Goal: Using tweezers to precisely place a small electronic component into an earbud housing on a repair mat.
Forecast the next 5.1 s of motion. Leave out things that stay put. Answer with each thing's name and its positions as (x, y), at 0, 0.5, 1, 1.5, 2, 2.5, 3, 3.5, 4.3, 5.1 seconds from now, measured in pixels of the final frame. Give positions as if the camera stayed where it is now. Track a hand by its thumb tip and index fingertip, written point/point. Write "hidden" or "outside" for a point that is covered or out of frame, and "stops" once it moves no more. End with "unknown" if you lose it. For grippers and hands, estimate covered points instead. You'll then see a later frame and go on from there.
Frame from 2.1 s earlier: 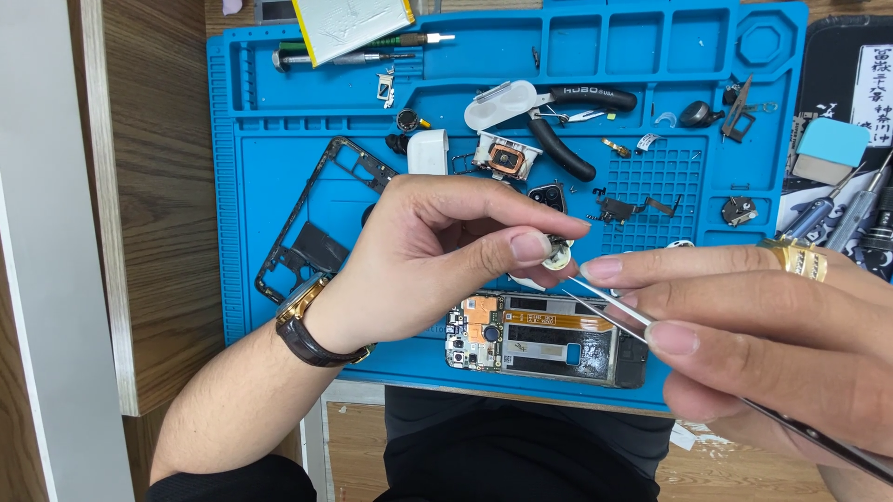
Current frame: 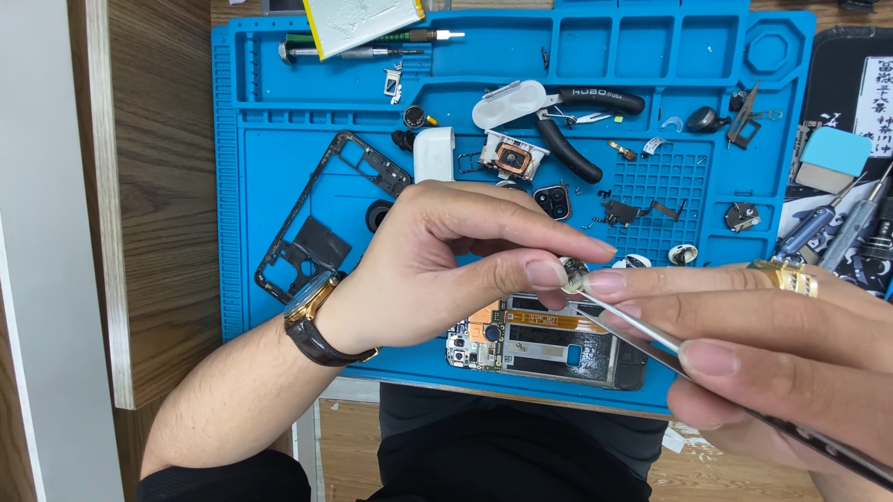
white earbud housing with electronics: (573, 275) (573, 271) (565, 277) (564, 272) (564, 276) (560, 272) (561, 276) (559, 274) (554, 279) (550, 277)
metal tweezers: hidden (682, 341) (655, 340) (643, 332) (647, 336) (618, 341) (597, 348) (610, 346) (614, 345) (593, 345)
left hand: (557, 272)/(595, 248) (567, 300)/(598, 245) (561, 302)/(589, 255) (560, 299)/(589, 253) (558, 302)/(590, 259) (554, 296)/(589, 255) (560, 295)/(590, 258) (557, 294)/(591, 256) (558, 310)/(586, 264) (554, 306)/(580, 259)

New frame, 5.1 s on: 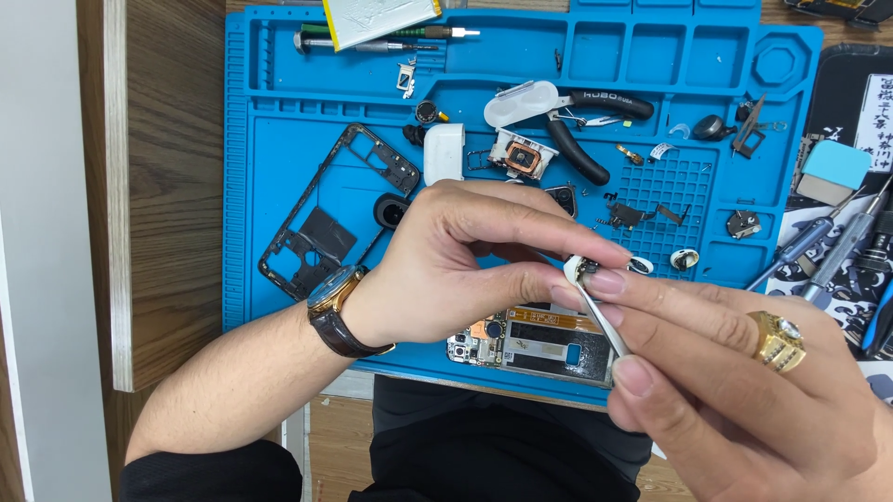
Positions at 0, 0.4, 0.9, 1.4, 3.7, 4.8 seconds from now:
right hand: (612, 399)/(609, 366) (608, 384)/(585, 359) (597, 370)/(585, 359) (624, 369)/(613, 306) (641, 428)/(629, 350) (646, 424)/(614, 349)

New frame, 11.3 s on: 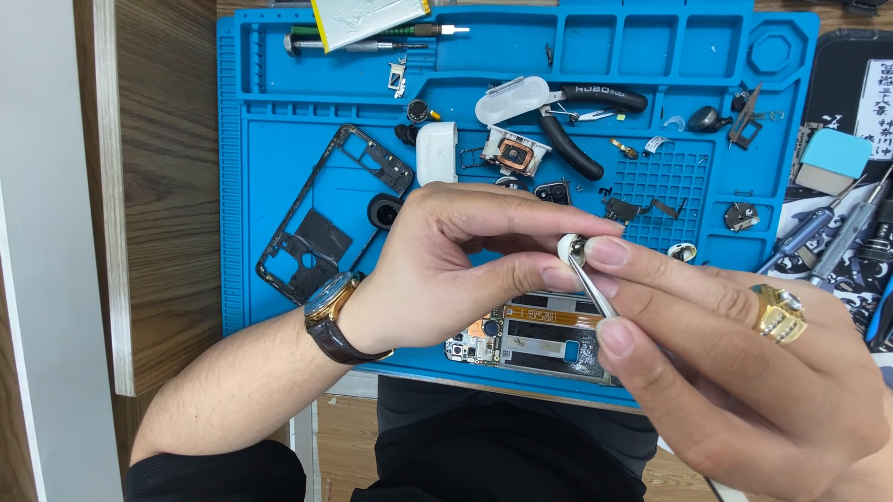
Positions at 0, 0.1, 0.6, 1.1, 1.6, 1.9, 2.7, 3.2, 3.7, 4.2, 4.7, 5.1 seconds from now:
white earbud housing with electronics: (572, 248) (572, 247) (572, 251) (572, 257) (573, 259) stops
metal tweezers: (601, 303) (600, 301) (597, 308) (596, 314) (597, 315) (606, 316) (603, 316) (604, 317) stops
left hand: (572, 278)/(599, 223) (569, 275)/(597, 222) (572, 281)/(602, 230) (575, 283)/(604, 240) (571, 285)/(607, 242) stops
right hand: (612, 349)/(598, 333) (611, 344)/(597, 337) (592, 334)/(588, 342) (595, 346)/(585, 348) (598, 358)/(589, 351) (605, 352)/(597, 355) (605, 380)/(598, 350) (609, 396)/(596, 352) (616, 398)/(598, 356) (614, 392)/(600, 357) (627, 396)/(608, 357) (628, 407)/(603, 357)

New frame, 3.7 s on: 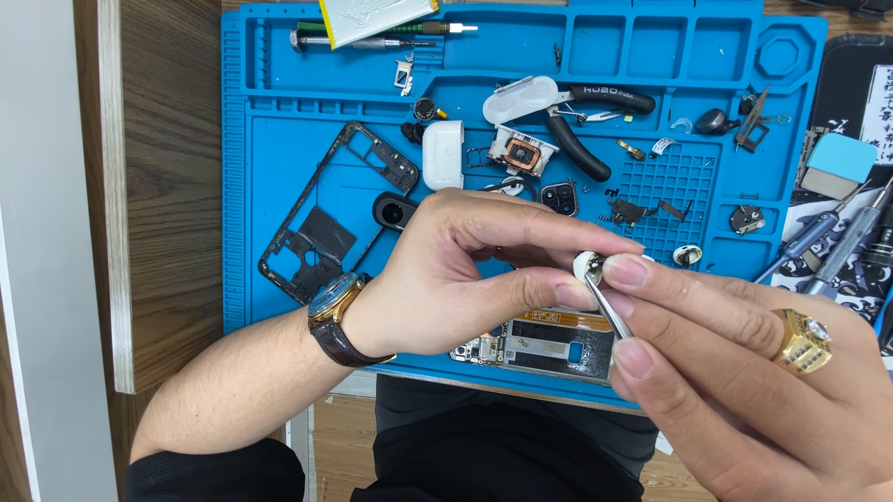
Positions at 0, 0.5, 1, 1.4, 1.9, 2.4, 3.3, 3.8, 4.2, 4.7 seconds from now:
right hand: (624, 401)/(608, 358) (623, 395)/(610, 359) (636, 398)/(619, 360) (637, 410)/(614, 360) (622, 414)/(614, 355) (621, 410)/(620, 347) (621, 409)/(623, 352) stops

